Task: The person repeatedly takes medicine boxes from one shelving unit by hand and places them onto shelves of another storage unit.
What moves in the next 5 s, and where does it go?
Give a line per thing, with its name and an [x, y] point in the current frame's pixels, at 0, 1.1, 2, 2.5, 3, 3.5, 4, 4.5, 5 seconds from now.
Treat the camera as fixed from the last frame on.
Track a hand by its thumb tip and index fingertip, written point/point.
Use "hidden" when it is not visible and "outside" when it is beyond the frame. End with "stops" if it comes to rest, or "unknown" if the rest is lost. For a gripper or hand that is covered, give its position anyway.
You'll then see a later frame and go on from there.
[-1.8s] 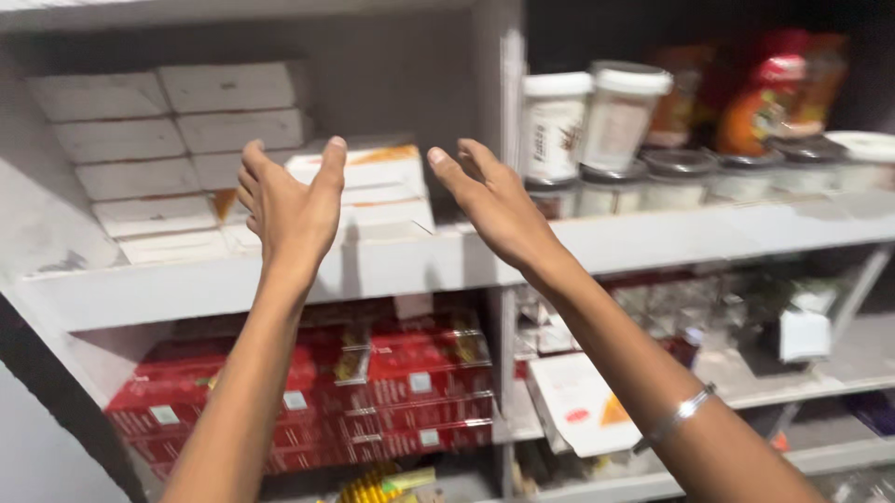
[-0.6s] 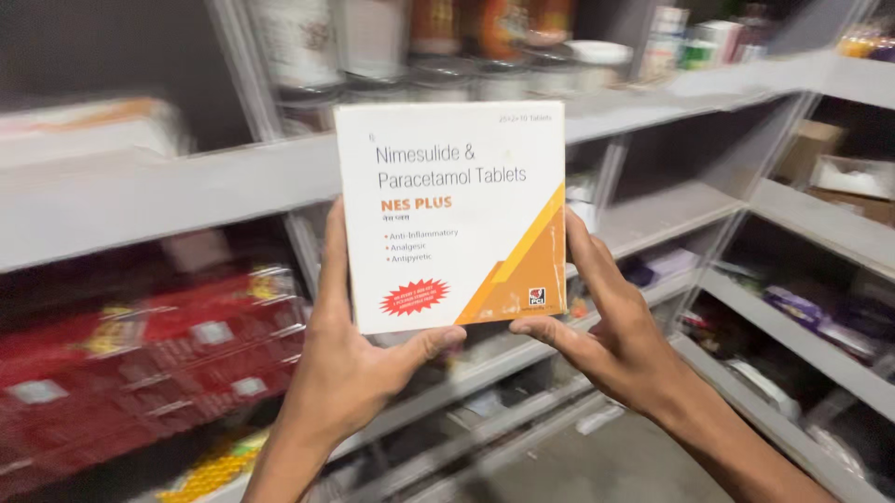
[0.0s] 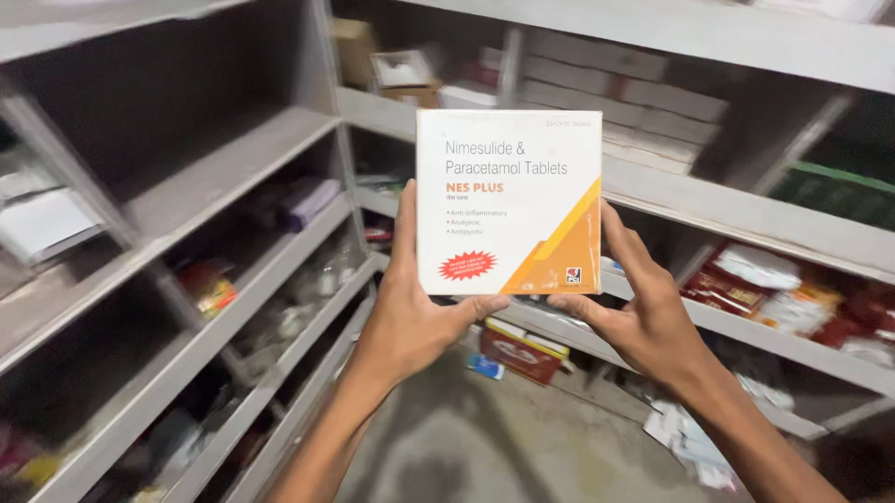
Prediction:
white and orange NES PLUS medicine box: [509, 203] [732, 76] [695, 66] hidden hidden hidden hidden hidden hidden
left hand: [505, 305]/[414, 181] [723, 101]/[709, 56] [679, 63]/[645, 75] [607, 73]/[608, 100] [482, 153]/[468, 154] [199, 392]/[178, 343] unknown
right hand: [552, 309]/[597, 198] [752, 111]/[782, 79] [720, 50]/[738, 44] [686, 46]/[670, 50] [623, 100]/[592, 99] [426, 233]/[374, 193] unknown

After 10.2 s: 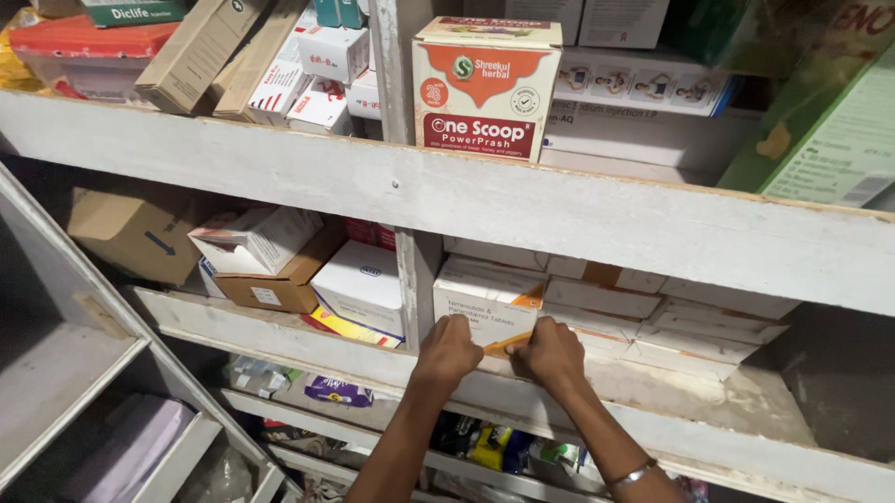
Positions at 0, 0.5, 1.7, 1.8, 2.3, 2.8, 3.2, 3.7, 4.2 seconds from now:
white and orange NES PLUS medicine box: [488, 307] [488, 301] [502, 357] stops

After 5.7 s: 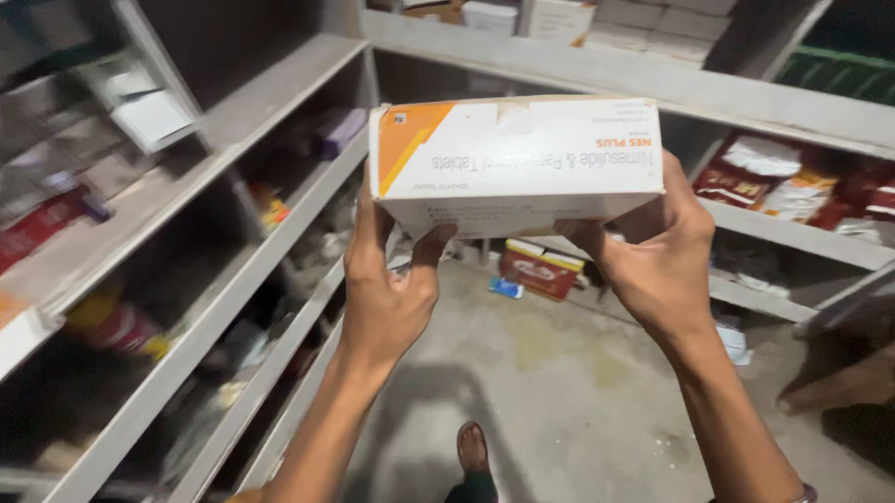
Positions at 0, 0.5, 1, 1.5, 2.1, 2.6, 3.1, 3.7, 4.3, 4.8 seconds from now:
white and orange NES PLUS medicine box: [515, 165] [660, 49] [646, 27] [593, 64] [600, 79] [631, 48] [631, 48] [631, 48] hidden hidden
left hand: [440, 229]/[397, 157] [576, 57]/outside outside [593, 15]/outside [581, 30]/outside outside/[515, 16] [481, 47]/[470, 62] [324, 230]/[308, 218] unknown
right hand: [562, 217]/[600, 146] [697, 30]/outside [690, 3]/outside [625, 55]/[632, 66] [623, 51]/[636, 56] outside outside [540, 58]/[451, 69] unknown

